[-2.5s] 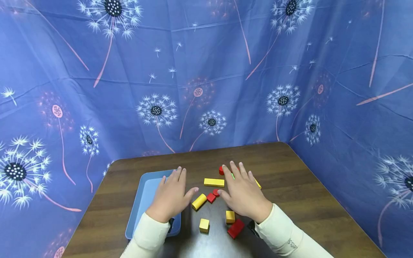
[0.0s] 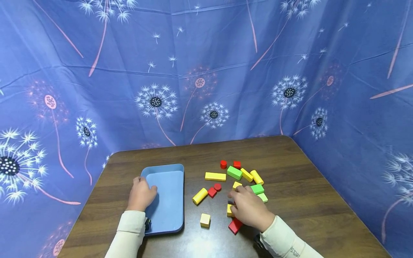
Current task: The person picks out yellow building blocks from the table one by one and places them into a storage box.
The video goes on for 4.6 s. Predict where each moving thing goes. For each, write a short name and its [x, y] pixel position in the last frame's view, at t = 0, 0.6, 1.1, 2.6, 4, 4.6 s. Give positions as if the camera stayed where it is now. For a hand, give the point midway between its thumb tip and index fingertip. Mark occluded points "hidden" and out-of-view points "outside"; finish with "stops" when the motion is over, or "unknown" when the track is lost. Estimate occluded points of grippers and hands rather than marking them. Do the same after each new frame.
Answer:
blue plastic tray: [162, 199] [163, 200] [165, 204] stops
yellow cube block: [230, 210] [230, 208] [231, 209] [222, 203] [205, 196] [195, 197]
right hand: [235, 204] [232, 209] [235, 211] [228, 207] [209, 199] [199, 201]

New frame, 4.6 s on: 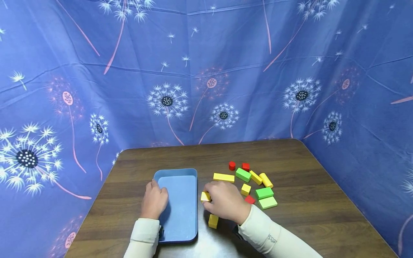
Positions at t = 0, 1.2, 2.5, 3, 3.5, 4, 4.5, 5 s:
yellow cube block: [205, 197] [192, 203] [187, 211] [189, 213] [189, 213] stops
right hand: [209, 201] [197, 207] [191, 216] [191, 218] [191, 219] [191, 218] [197, 206] [207, 204]

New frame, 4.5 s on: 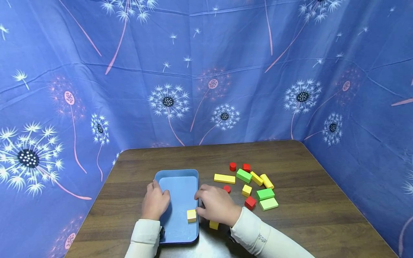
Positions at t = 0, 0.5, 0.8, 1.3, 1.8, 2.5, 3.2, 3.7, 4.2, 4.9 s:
right hand: [198, 207] [208, 205] [210, 206] [211, 212] [210, 220] [215, 226] [215, 227] [214, 225] stops

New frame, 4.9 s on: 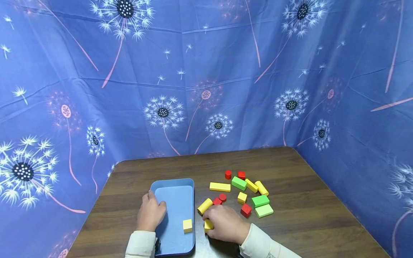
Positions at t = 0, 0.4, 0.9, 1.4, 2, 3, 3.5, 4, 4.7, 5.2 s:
yellow cube block: [208, 225] [209, 224] [207, 222] [206, 218] [202, 215] [194, 211] [192, 208] [188, 209] [182, 212] [177, 216]
right hand: [210, 229] [211, 229] [208, 226] [207, 221] [203, 219] [196, 215] [195, 214] [189, 213] [182, 216] [177, 221]

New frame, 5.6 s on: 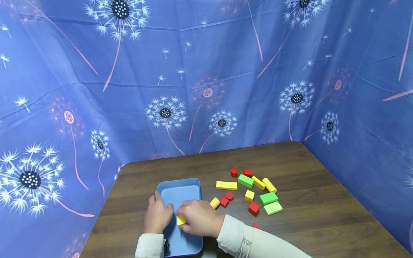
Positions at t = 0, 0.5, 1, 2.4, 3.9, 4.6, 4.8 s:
yellow cube block: [181, 220] [179, 225] [179, 228] [180, 232] stops
right hand: [182, 226] [183, 231] [183, 234] [182, 238] [182, 236] [189, 227] [193, 223]

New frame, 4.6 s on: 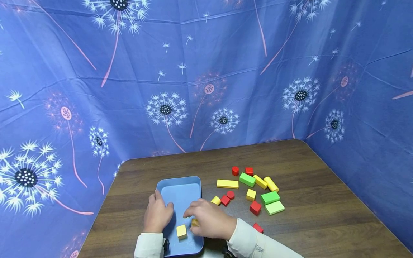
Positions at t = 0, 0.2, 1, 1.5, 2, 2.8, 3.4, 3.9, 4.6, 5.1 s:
right hand: [190, 227] [194, 223] [208, 208] [215, 203] [218, 203] [219, 206] [219, 208] [219, 208] [219, 204] [217, 203]

